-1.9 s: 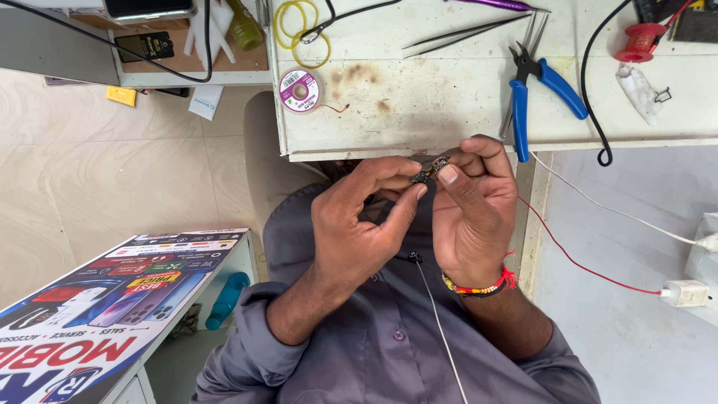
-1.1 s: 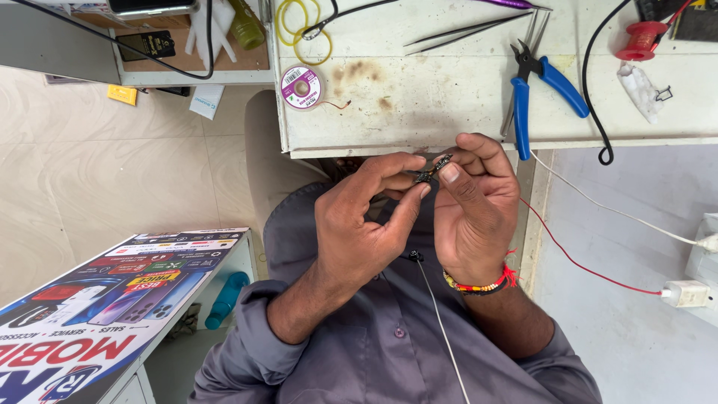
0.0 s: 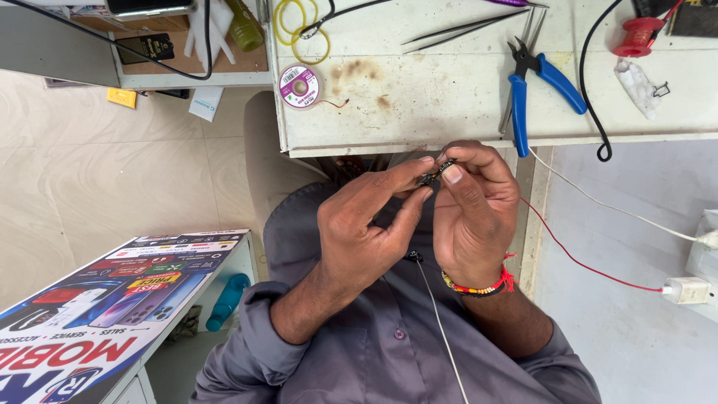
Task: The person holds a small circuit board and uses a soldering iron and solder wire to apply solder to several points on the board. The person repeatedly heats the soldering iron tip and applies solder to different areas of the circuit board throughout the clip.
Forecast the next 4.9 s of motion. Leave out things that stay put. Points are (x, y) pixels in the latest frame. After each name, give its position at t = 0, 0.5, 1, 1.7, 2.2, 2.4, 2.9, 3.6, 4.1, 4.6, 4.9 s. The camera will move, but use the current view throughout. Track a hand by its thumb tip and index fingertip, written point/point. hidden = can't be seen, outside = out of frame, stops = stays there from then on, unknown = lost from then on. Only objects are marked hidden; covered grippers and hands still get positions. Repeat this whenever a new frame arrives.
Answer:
small black circuit board: (436, 173) (448, 182) (485, 260) (486, 267) (441, 220) (440, 219) (451, 233) (449, 226) (434, 215) (427, 216) (430, 222)
left hand: (429, 191)/(423, 160) (431, 199)/(437, 186) (462, 265)/(491, 264) (464, 275)/(484, 271) (439, 242)/(431, 210) (439, 245)/(428, 209) (456, 265)/(436, 225) (438, 245)/(434, 225) (432, 224)/(424, 212) (418, 222)/(418, 214) (417, 222)/(425, 220)
right hand: (452, 173)/(457, 155) (456, 187)/(464, 175) (498, 252)/(521, 255) (518, 265)/(524, 267) (455, 221)/(461, 199) (453, 221)/(455, 203) (465, 225)/(457, 211) (459, 224)/(465, 218) (453, 222)/(452, 213) (448, 224)/(443, 199) (442, 227)/(441, 211)

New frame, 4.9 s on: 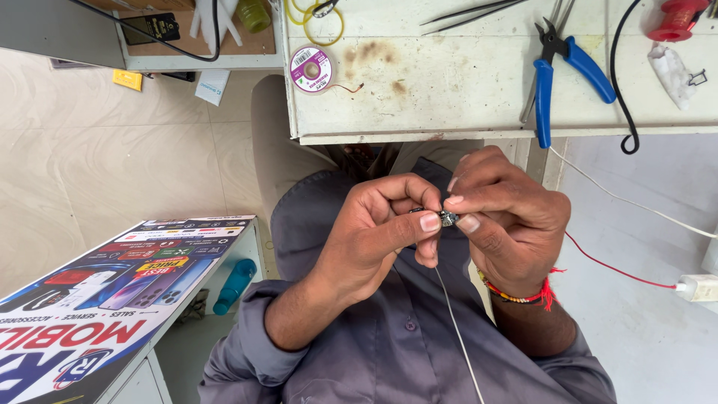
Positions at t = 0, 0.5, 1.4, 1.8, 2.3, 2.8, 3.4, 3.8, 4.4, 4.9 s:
small black circuit board: (444, 217) (437, 214) (430, 224) (445, 232) (446, 222) (446, 220) (451, 222) stops
left hand: (430, 216)/(438, 214) (436, 218)/(439, 206) (444, 237)/(444, 220) (433, 224)/(433, 204) (451, 233)/(449, 208) (442, 232)/(445, 211) (443, 229)/(452, 216) stops
right hand: (456, 222)/(456, 205) (451, 227)/(453, 210) (454, 242)/(458, 232) (452, 243)/(456, 226) (473, 216)/(472, 205) (475, 222)/(467, 218) (481, 221)/(469, 224) stops

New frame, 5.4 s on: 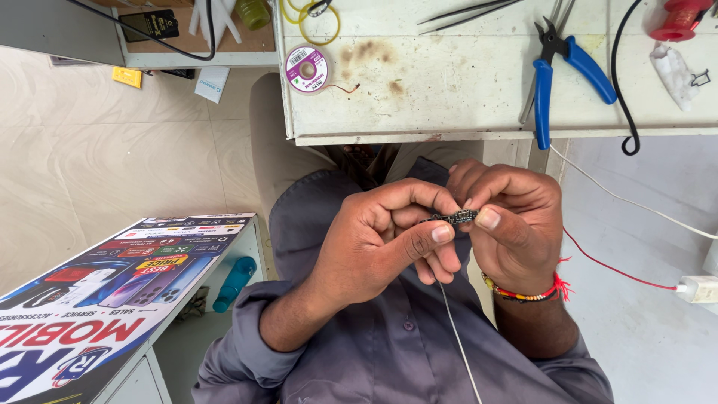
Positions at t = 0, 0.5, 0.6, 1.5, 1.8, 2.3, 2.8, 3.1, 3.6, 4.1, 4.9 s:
small black circuit board: (452, 218) (458, 219) (458, 219) (454, 217) (452, 220) (442, 201) (442, 200) (436, 191) (439, 200) (448, 208) (400, 113)
tiny square metal component: hidden hidden hidden hidden hidden hidden hidden hidden hidden (475, 200) (464, 84)
left hand: (441, 227)/(454, 212) (442, 229)/(456, 215) (443, 228)/(456, 214) (441, 227)/(457, 213) (444, 230)/(457, 214) (438, 210)/(442, 189) (443, 209)/(449, 193) (436, 199)/(443, 180) (444, 211)/(446, 186) (450, 226)/(443, 182) (398, 120)/(404, 97)
right hand: (483, 215)/(469, 219) (488, 219)/(474, 224) (488, 220)/(474, 225) (487, 217)/(472, 223) (487, 219)/(473, 223) (481, 210)/(471, 192) (467, 185)/(464, 187) (457, 186)/(461, 173) (465, 184)/(484, 177) (490, 195)/(514, 183) (482, 84)/(477, 75)

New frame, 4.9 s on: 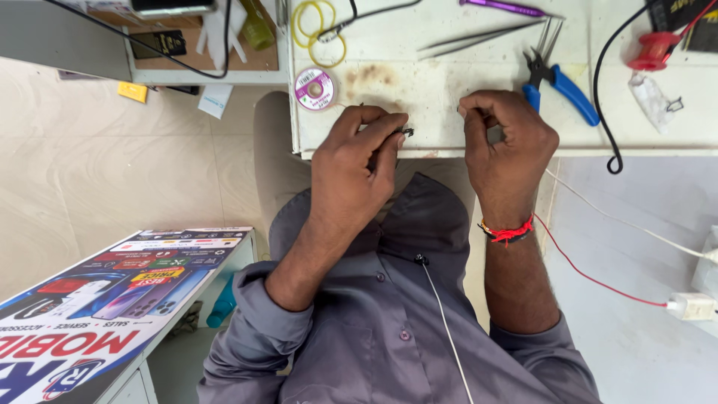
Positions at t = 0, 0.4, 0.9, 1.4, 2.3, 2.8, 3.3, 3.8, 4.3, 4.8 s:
small black circuit board: (404, 132) (356, 159) stops
purple and white solder wick spool: (314, 90) (314, 90) (316, 80) (323, 173) (257, 271) (273, 280) (217, 259) (257, 207) (398, 170) (397, 137)
dark-handled soldering iron: hidden hidden hidden hidden hidden hidden outside (530, 178) (547, 169) (533, 174)
left hand: (397, 137)/(403, 117) (399, 162)/(399, 141) (331, 107)/(299, 51) (337, 200)/(318, 148) (272, 292)/(270, 229) (296, 300)/(279, 235) (261, 275)/(230, 214) (295, 213)/(254, 160) (402, 191)/(407, 133) (407, 161)/(404, 106)
right hand: (474, 107)/(470, 98) (475, 102)/(470, 91) (475, 140)/(480, 134) (482, 111)/(511, 75) unknown

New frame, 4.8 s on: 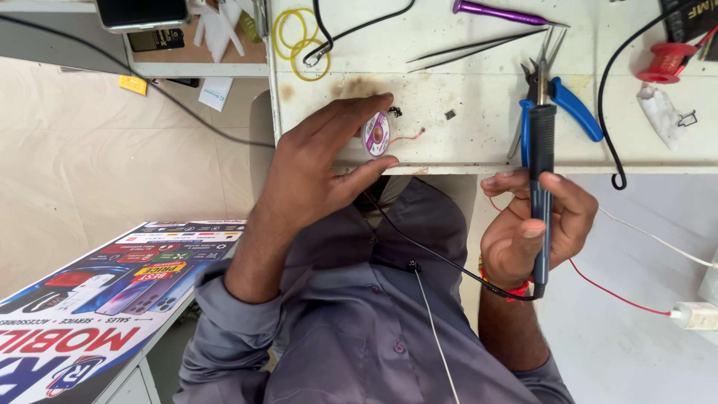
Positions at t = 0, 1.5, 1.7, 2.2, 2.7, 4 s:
purple and white solder wick spool: (377, 134) (377, 115) (378, 112) (379, 110) (380, 111) (385, 122)
dark-handled soldering iron: (542, 174) (452, 193) (449, 193) (445, 196) stops
left hand: (393, 163)/(384, 98) (382, 119)/(389, 90) (381, 119)/(389, 91) (380, 119)/(389, 89) (384, 119)/(388, 95) (378, 129)/(392, 91)
right hand: (535, 232)/(550, 178) (439, 204)/(457, 172) (436, 205)/(453, 174) (432, 200)/(446, 174) (437, 201)/(451, 176) (432, 207)/(446, 182)

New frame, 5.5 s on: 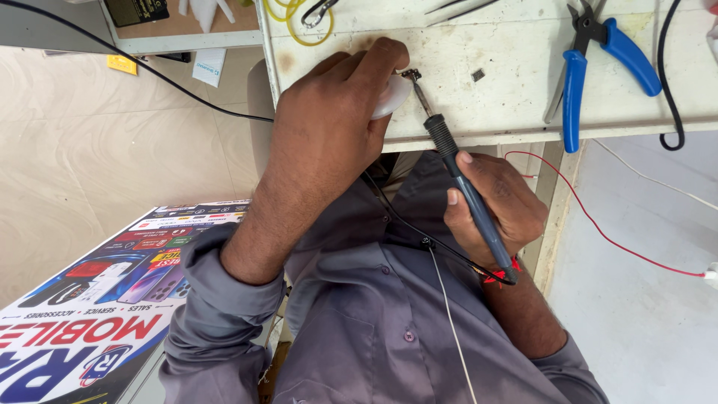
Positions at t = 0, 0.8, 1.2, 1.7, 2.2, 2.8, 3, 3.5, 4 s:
left hand: (384, 98)/(394, 59) (384, 98)/(394, 56) (386, 97)/(393, 56) (383, 100)/(394, 63) (382, 102)/(394, 63) (380, 101)/(392, 59) (380, 100)/(392, 57) (384, 88)/(389, 63) (385, 79)/(391, 58)

